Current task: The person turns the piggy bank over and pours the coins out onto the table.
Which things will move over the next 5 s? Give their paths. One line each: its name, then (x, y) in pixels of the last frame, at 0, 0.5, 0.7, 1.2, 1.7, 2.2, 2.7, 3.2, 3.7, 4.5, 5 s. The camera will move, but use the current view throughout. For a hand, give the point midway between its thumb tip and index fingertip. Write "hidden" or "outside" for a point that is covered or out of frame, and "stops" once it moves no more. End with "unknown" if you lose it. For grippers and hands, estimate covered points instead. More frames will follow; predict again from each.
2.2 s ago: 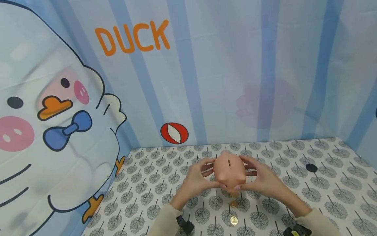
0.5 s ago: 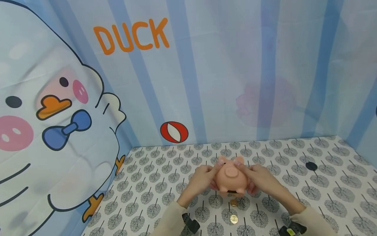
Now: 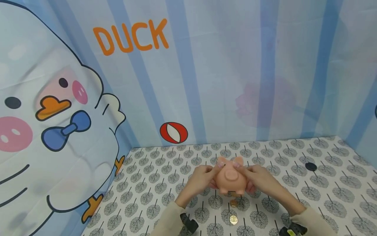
pink piggy bank: (231, 176) (232, 177) (232, 176) (233, 176) (233, 176) (235, 173) (242, 172) (265, 171) (277, 172) (290, 171) (291, 171)
left hand: (219, 166) (221, 165) (220, 164) (223, 167) (222, 168) (224, 166) (231, 164) (252, 164) (261, 165) (273, 163) (273, 162)
right hand: (233, 168) (231, 168) (233, 167) (237, 168) (235, 167) (238, 167) (245, 166) (266, 165) (276, 164) (289, 165) (290, 164)

